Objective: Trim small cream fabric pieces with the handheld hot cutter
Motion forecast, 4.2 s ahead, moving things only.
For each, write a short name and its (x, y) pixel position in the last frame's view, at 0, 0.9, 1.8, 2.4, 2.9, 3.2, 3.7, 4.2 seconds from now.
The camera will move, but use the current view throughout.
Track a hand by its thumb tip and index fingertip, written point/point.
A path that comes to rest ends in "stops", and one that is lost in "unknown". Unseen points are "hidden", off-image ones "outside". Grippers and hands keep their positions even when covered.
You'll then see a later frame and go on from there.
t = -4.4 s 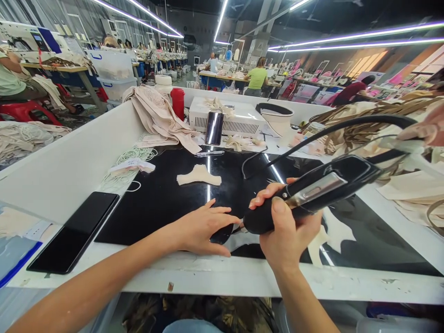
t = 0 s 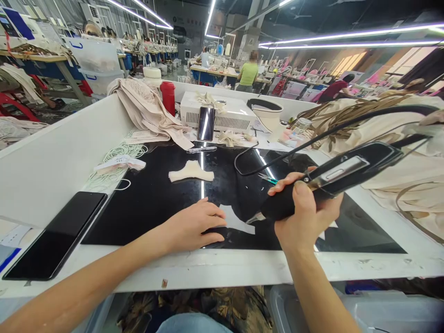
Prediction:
black handheld hot cutter: (327, 179) (299, 179) (310, 189) (315, 189) (305, 191) (302, 191) (301, 192) (309, 192)
left hand: (222, 239)/(226, 232) (217, 223)/(230, 224) (217, 234)/(231, 224) (216, 236)/(230, 231) (216, 242)/(231, 232) (216, 244)/(230, 233) (217, 247)/(231, 234) (217, 249)/(228, 237)
right hand: (293, 180)/(313, 173) (267, 182)/(286, 171) (272, 193)/(291, 180) (276, 191)/(294, 179) (266, 195)/(282, 181) (262, 195)/(280, 181) (260, 197)/(277, 182) (266, 196)/(281, 180)

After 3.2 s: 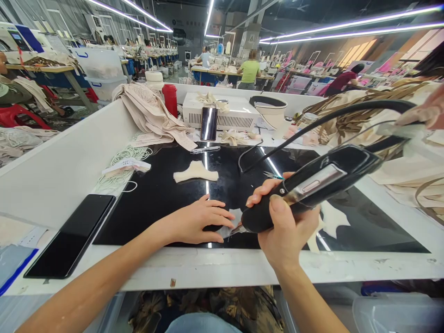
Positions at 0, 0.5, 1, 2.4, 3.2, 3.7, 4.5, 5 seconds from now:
black handheld hot cutter: (310, 188) (308, 189) (316, 189) (363, 195) (337, 155) stops
thin cream fabric piece: (232, 221) (232, 222) (233, 223) (244, 228) (228, 227) (223, 225) (197, 170) (195, 171)
left hand: (223, 243)/(237, 232) (224, 247)/(237, 233) (224, 249)/(234, 236) (234, 239)/(246, 230) (226, 217)/(226, 223) (223, 210)/(223, 215) (194, 165)/(193, 163) (192, 169)/(191, 172)
right hand: (268, 193)/(286, 178) (266, 195)/(283, 180) (272, 194)/(288, 178) (315, 194)/(338, 183) (235, 216)/(229, 207) (233, 218)/(230, 221) (205, 167)/(203, 171) (203, 170)/(201, 173)

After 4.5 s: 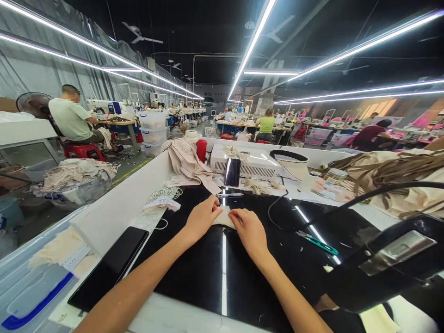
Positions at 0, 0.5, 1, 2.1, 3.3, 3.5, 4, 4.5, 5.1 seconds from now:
thin cream fabric piece: hidden hidden (382, 316) (382, 315) outside outside outside (289, 318) (272, 304)
left hand: (221, 210)/(220, 208) (217, 212)/(215, 215) (221, 210)/(221, 213) outside/(352, 327) (355, 328)/outside (351, 309)/outside (312, 312)/(294, 309) (271, 285)/(259, 284) (260, 273)/(254, 277)
right hand: (231, 213)/(229, 217) (228, 216)/(226, 218) (262, 290)/(254, 292) (382, 332)/outside outside outside outside/(319, 328) (309, 329)/outside (301, 323)/(294, 331)

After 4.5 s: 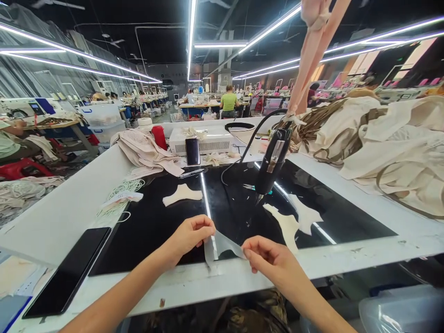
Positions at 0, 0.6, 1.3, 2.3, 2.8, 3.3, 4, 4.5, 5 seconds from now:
thin cream fabric piece: (222, 245) (214, 242) (211, 231) stops
sheer white fabric piece: (305, 215) (305, 215) (305, 215) (305, 215) (306, 214) (333, 198) (221, 240) (218, 236) (215, 236)
left hand: (217, 230)/(212, 234) (212, 226)/(210, 230) (205, 217)/(206, 217) (204, 219)/(205, 217) (203, 218)/(204, 217) (203, 218)/(204, 217) (209, 224)/(219, 220) (218, 236)/(214, 241) (220, 234)/(214, 239)
right hand: (243, 248)/(242, 256) (240, 247)/(237, 254) (295, 216)/(292, 218) (313, 219)/(305, 223) (315, 217)/(309, 222) (347, 196)/(339, 199) (236, 232)/(230, 246) (231, 222)/(222, 237) (226, 233)/(223, 233)

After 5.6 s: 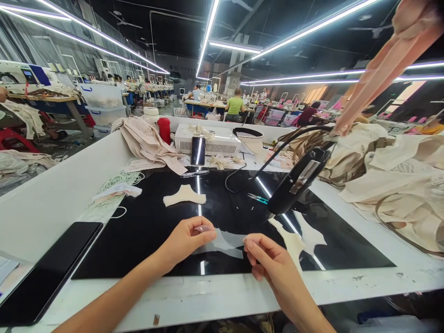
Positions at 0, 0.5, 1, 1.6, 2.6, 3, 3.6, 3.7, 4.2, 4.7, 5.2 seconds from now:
sheer white fabric piece: (226, 240) (229, 238) (225, 236) (228, 230) (228, 224) (228, 231) (228, 250) (229, 256) (231, 249) (225, 256) (224, 242)
left hand: (220, 233)/(212, 238) (216, 223)/(203, 235) (212, 219)/(202, 233) (212, 225)/(205, 226) (209, 222)/(203, 226) (210, 222)/(204, 226) (217, 235)/(211, 236) (219, 243)/(213, 241) (231, 261)/(230, 244) (231, 256)/(225, 261) (220, 240)/(219, 243)
right hand: (245, 239)/(243, 249) (250, 239)/(252, 256) (249, 239)/(251, 257) (251, 240)/(252, 248) (254, 245)/(254, 246) (255, 256)/(253, 260) (246, 264)/(248, 247) (244, 268)/(252, 237) (238, 243)/(234, 247) (261, 248)/(255, 236) (233, 241)/(231, 246)

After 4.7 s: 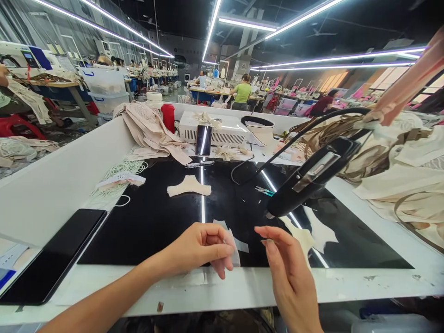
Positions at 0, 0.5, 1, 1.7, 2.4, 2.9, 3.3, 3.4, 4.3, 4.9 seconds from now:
black handheld hot cutter: (311, 178) (311, 178) (311, 178) (311, 178) (311, 178) (311, 178) (311, 178) (311, 178) (288, 175) (272, 180)
thin cream fabric piece: (229, 236) (229, 236) (220, 229) (220, 230) (225, 226) (225, 227) (228, 232) (229, 233) (233, 240) (234, 238)
sheer white fabric piece: (231, 250) (229, 235) (221, 233) (219, 234) (222, 229) (222, 229) (227, 237) (229, 237) (232, 244) (233, 244)
left hand: (238, 251)/(230, 255) (225, 233)/(224, 236) (213, 233)/(209, 238) (209, 235)/(206, 239) (221, 238)/(224, 236) (221, 239)/(223, 235) (225, 241)/(224, 237) (225, 242)/(224, 238) (227, 249)/(224, 245) (230, 249)/(226, 242)
right hand: (269, 243)/(262, 231) (238, 235)/(236, 239) (231, 237)/(223, 232) (229, 235)/(223, 233) (228, 235)/(223, 235) (228, 235)/(223, 236) (249, 236)/(245, 230) (264, 233)/(265, 228) (259, 188)/(270, 173) (244, 188)/(260, 179)

